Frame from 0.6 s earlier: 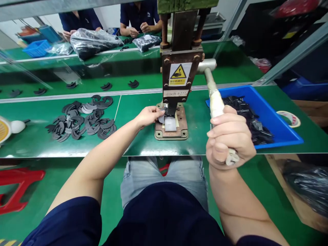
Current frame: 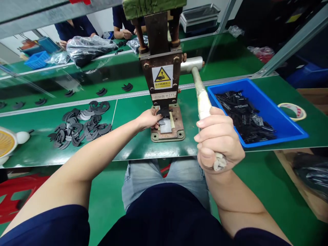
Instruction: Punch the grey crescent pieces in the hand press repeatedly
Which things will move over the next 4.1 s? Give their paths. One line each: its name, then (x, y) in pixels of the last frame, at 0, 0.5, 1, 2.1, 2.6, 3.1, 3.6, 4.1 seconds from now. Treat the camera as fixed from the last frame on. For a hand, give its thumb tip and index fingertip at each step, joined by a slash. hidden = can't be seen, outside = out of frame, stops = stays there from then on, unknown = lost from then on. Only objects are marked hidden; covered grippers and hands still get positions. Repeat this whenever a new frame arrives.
tape-wrapped press lever: (204, 106) (204, 109) (195, 107) (194, 105) (195, 105) (194, 106) (196, 105) (198, 105)
grey crescent piece: hidden hidden hidden (111, 123) (137, 118) (155, 114) stops
left hand: (168, 115)/(161, 117) (168, 114)/(163, 116) (109, 119)/(109, 117) (107, 125)/(111, 121) (135, 114)/(137, 117) (158, 116)/(155, 116) stops
right hand: (201, 146)/(198, 145) (202, 144)/(200, 147) (197, 146)/(200, 144) (198, 147)/(208, 145) (199, 147)/(211, 145) (198, 145)/(212, 145) (199, 147)/(215, 146) (198, 148)/(213, 143)

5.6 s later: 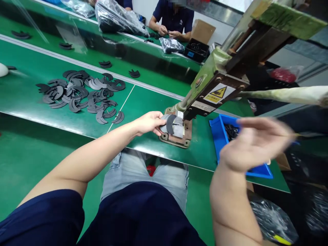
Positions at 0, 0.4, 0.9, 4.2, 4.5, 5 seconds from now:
grey crescent piece: (171, 124) (172, 140) (176, 147) (157, 79) stops
grey crescent piece: (165, 123) (169, 138) (175, 148) (157, 76) stops
slim black plastic clip: hidden hidden hidden (227, 157) (193, 154) (177, 155)
left hand: (172, 121)/(163, 122) (170, 136)/(162, 132) (178, 146)/(166, 149) (143, 92)/(146, 89) (142, 106)/(139, 110) (141, 112)/(142, 109)
right hand: (221, 128)/(230, 118) (173, 142)/(174, 139) (175, 149)/(175, 145) (225, 162)/(233, 157) (193, 160)/(195, 155) (180, 162)/(181, 156)

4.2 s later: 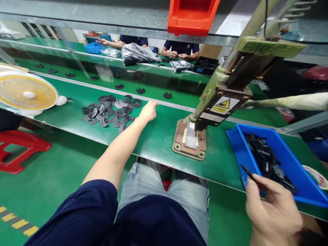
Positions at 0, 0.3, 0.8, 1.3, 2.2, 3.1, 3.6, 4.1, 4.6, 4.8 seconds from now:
tape-wrapped press lever: (302, 103) (302, 103) (302, 103) (302, 103) (302, 103) outside (257, 142) (251, 138) (256, 140) (257, 142)
grey crescent piece: (123, 126) (123, 126) (123, 126) (123, 126) (123, 126) (123, 126) (123, 126) (137, 129) (156, 126) (175, 130)
slim black plastic clip: (248, 173) (207, 168) (190, 167) (185, 161) (187, 172) (192, 135) (191, 136) hidden hidden hidden
left hand: (156, 109)/(159, 105) (156, 120)/(153, 124) (155, 125)/(156, 123) (182, 164)/(185, 157) (188, 173)/(184, 169) (189, 135)/(190, 135) (190, 138)/(192, 136) (139, 132)/(133, 129) (154, 130)/(149, 130) (171, 134)/(166, 132)
right hand: (246, 179)/(255, 173) (207, 174)/(210, 169) (193, 174)/(194, 169) (189, 166)/(189, 160) (190, 175)/(185, 171) (313, 136)/(323, 121) (257, 172)/(254, 160) (247, 181)/(245, 174) (246, 172)/(245, 174) (245, 171)/(244, 174)

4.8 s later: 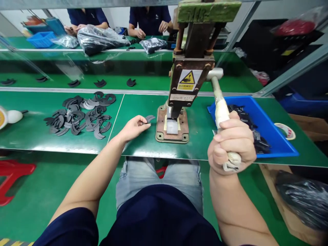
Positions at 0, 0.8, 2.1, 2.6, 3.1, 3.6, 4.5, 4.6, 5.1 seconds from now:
tape-wrapped press lever: (222, 112) (224, 111) (222, 110) (219, 111) (219, 113) (217, 113) (284, 54) (297, 42) (297, 42)
grey crescent piece: (149, 119) (167, 116) (171, 119) (171, 119) (171, 119) (171, 119) (170, 118) (170, 121) (177, 143)
grey crescent piece: hidden hidden (95, 130) (140, 131) (159, 115) (166, 116) (166, 119) (166, 122) (171, 136)
left hand: (150, 123)/(145, 123) (173, 119)/(167, 116) (94, 129)/(96, 129) (138, 133)/(140, 129) (161, 117)/(155, 120) (168, 117)/(162, 117) (167, 117)/(162, 120) (167, 119)/(160, 123) (174, 142)/(165, 143)
right hand: (215, 147)/(216, 148) (217, 148)/(217, 148) (227, 142)/(227, 145) (213, 148)/(218, 148) (215, 148)/(217, 147) (216, 148)/(218, 148) unknown

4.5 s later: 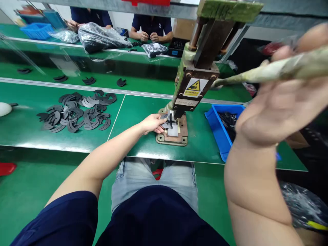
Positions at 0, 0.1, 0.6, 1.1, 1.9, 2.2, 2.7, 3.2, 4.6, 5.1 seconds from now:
tape-wrapped press lever: (274, 77) (282, 70) stops
grey crescent piece: (171, 121) (171, 124) (178, 148) (174, 148) (150, 109) (149, 89) stops
grey crescent piece: (165, 121) (164, 124) (168, 143) (167, 144) (148, 107) (149, 87) stops
grey crescent piece: hidden hidden hidden hidden hidden hidden (105, 122) (105, 122) (117, 124) (125, 121)
slim black plastic clip: hidden hidden (179, 147) (174, 148) (149, 108) (149, 87) stops
left hand: (168, 120)/(163, 122) (169, 122)/(162, 125) (178, 144)/(167, 144) (173, 143)/(163, 140) (149, 104)/(145, 105) (157, 91)/(155, 91) (132, 141)/(133, 145) (110, 136)/(110, 135) (117, 128)/(113, 129) (123, 124)/(117, 121)

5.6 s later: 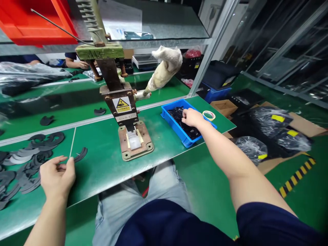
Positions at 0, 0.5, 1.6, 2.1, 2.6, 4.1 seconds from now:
tape-wrapped press lever: (160, 75) (160, 75) (160, 75) (160, 75) (164, 73) (154, 118)
grey crescent piece: (81, 155) (81, 155) (81, 155) (81, 155) (81, 155) (88, 144)
slim black plastic clip: hidden hidden (134, 167) (137, 165) (128, 133) hidden
right hand: (181, 120)/(184, 116) (182, 124)/(184, 118) (139, 165)/(138, 161) (138, 166)/(134, 163) (168, 92)/(166, 65) (153, 146)/(160, 147)

